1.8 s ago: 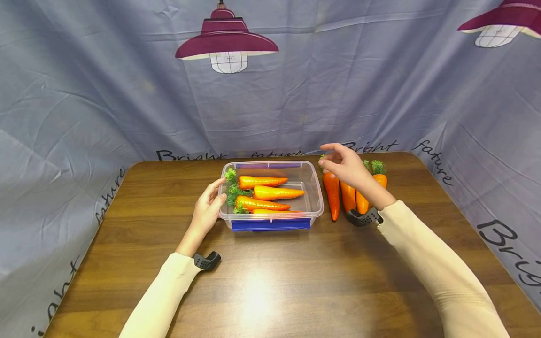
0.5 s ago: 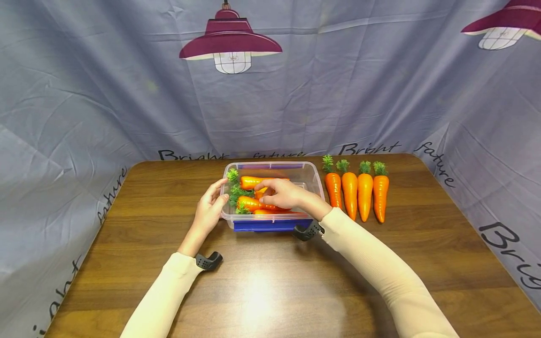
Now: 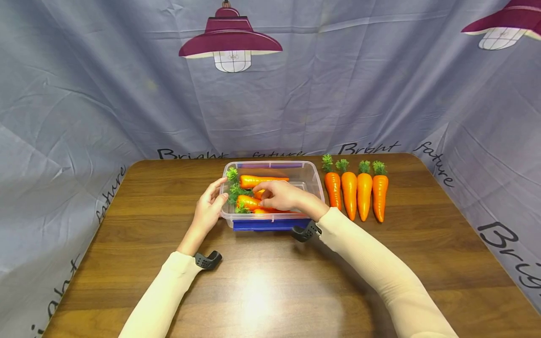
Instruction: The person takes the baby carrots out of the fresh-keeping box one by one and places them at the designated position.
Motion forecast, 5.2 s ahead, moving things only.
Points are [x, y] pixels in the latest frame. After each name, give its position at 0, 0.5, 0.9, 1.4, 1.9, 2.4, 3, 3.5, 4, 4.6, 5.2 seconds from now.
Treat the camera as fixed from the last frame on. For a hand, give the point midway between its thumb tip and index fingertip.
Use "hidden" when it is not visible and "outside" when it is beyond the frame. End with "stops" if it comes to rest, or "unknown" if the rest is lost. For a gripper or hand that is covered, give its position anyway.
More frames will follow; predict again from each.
orange toy carrot: [256, 204] [256, 203] [255, 200] [252, 202] [258, 198] [270, 190] [309, 172] [373, 174] [401, 192] [401, 196] [396, 198]
right hand: [262, 199] [261, 205] [259, 202] [250, 200] [255, 195] [265, 184] [313, 154] [381, 157] [408, 177] [410, 182] [406, 184]

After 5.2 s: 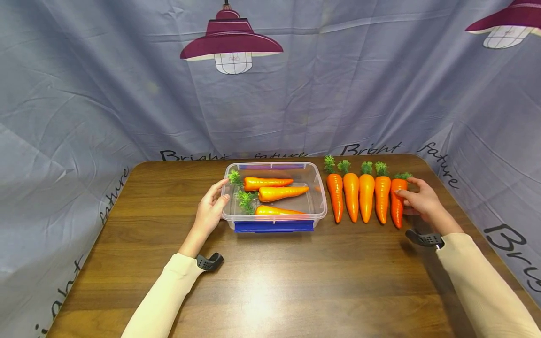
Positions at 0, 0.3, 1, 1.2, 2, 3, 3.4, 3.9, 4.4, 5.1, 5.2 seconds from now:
orange toy carrot: [276, 211] [276, 211] [276, 211] [276, 211] [276, 211] [276, 211] [273, 212] [273, 210] [270, 208] [283, 176] [290, 171]
right hand: [410, 185] [410, 185] [416, 184] [419, 176] [325, 156] [273, 206] [273, 212] [275, 210] [271, 205] [290, 162] [299, 157]

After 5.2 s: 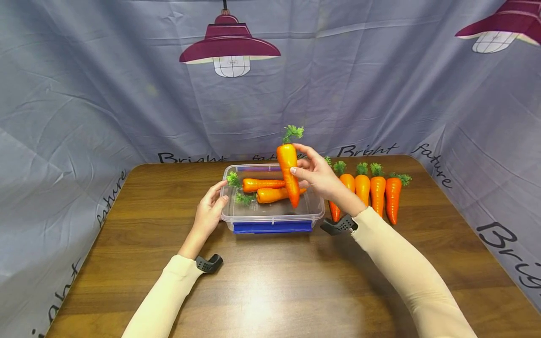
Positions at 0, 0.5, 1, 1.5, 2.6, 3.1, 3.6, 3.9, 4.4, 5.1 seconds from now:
orange toy carrot: [289, 172] [332, 180] [354, 214] [367, 235] [381, 245] [380, 246] [380, 246] [379, 240] stops
right hand: [296, 158] [341, 166] [362, 199] [373, 221] [385, 230] [387, 231] [389, 231] [394, 228] [368, 193] [281, 184]

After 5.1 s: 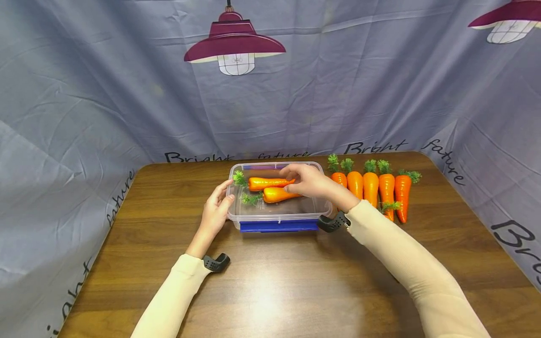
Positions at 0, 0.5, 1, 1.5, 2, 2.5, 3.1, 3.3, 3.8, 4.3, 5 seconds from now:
yellow-orange toy carrot: [281, 194] [278, 195] [280, 201] [279, 204] [280, 202] [296, 178] [357, 187] [372, 198] [396, 219] [409, 237] [420, 258]
right hand: [287, 182] [278, 190] [277, 199] [276, 202] [277, 200] [296, 163] [361, 168] [376, 179] [401, 202] [415, 219] [424, 239]

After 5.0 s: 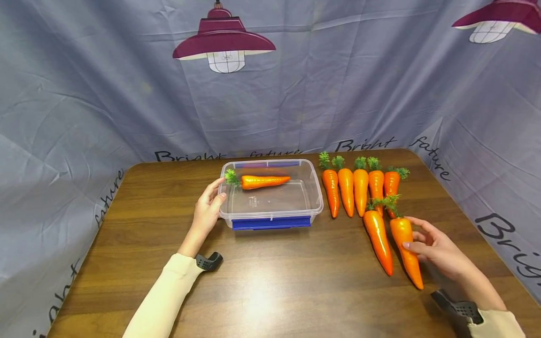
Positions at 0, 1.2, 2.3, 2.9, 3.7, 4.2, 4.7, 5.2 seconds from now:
orange toy carrot: [262, 181] [262, 181] [262, 181] [262, 181] [258, 184] [258, 195] [262, 196] [271, 184]
right hand: [412, 233] [413, 228] [365, 165] [272, 174] [256, 187] [255, 191] [255, 192] [262, 171]

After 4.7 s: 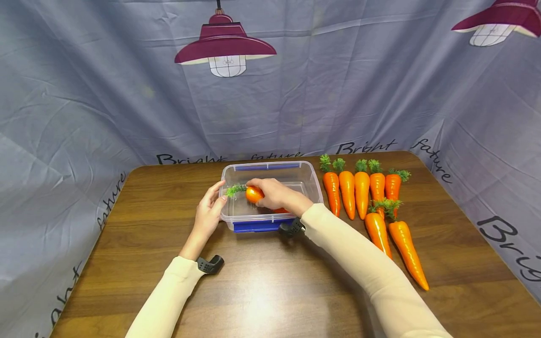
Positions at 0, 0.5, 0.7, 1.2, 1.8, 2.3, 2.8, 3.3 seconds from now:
orange toy carrot: [263, 199] [272, 187] [282, 176] [336, 177] [355, 209] [355, 234] [357, 246] [360, 245]
right hand: [256, 194] [263, 174] [275, 162] [335, 155] [356, 188] [356, 213] [355, 224] [359, 222]

